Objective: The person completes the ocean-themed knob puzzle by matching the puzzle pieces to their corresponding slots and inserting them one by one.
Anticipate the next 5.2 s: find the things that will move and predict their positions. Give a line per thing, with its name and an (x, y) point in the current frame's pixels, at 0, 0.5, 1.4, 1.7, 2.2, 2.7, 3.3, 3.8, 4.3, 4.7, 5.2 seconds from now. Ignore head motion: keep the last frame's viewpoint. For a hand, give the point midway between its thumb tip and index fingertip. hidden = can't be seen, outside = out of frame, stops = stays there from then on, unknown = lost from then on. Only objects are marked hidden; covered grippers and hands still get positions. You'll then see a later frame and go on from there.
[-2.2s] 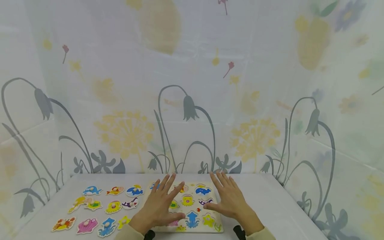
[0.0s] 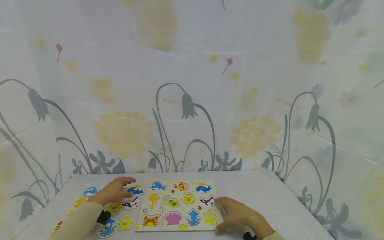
dark blue whale puzzle piece: (135, 190) (137, 190) (138, 191) (138, 190) (141, 188) (160, 189) (180, 190) (194, 191) (201, 189) (203, 189) (206, 189)
left hand: (137, 188) (140, 190) (140, 189) (139, 189) (142, 187) (161, 188) (181, 190) (195, 190) (201, 189) (203, 189) (205, 188)

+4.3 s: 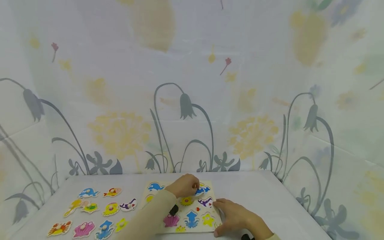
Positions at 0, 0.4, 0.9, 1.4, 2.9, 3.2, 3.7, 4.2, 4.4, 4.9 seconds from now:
left hand: (199, 190) (201, 190) (204, 189) (206, 189) (205, 187) (205, 188) (206, 188) (200, 195) (194, 196) (175, 198)

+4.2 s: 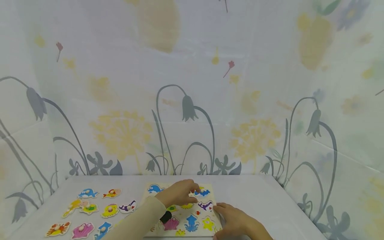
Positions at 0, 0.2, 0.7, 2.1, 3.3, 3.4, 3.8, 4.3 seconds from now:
left hand: (200, 198) (194, 199) (175, 201) (130, 190) (117, 192) (117, 192) (117, 192) (125, 190)

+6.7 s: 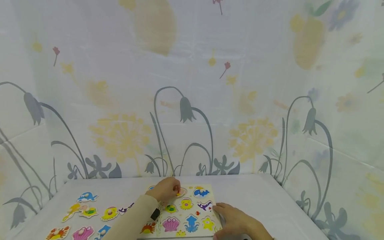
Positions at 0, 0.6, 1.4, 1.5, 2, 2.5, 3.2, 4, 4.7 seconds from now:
left hand: (179, 191) (182, 190) (184, 191) (183, 191) (182, 192) (182, 196) (173, 201) (147, 202) (120, 198)

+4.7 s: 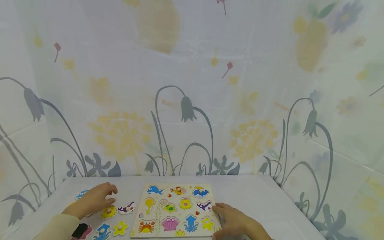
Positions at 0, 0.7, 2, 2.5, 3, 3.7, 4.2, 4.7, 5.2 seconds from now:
light blue dolphin puzzle piece: (83, 195) (83, 195) (90, 194) (91, 195) (91, 195) (104, 190) (122, 189) (141, 189) (155, 189)
left hand: (119, 197) (100, 196) (94, 194) (94, 194) (93, 193) (107, 188) (125, 188) (142, 187) (154, 188)

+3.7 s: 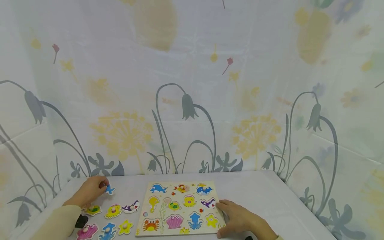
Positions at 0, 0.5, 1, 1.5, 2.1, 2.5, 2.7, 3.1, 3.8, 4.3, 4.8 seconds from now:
light blue dolphin puzzle piece: (108, 189) (126, 189) (144, 188) (158, 188) stops
left hand: (111, 187) (129, 187) (146, 186) (158, 186) (161, 186) (161, 186) (161, 186) (161, 188) (161, 194) (153, 199) (141, 201)

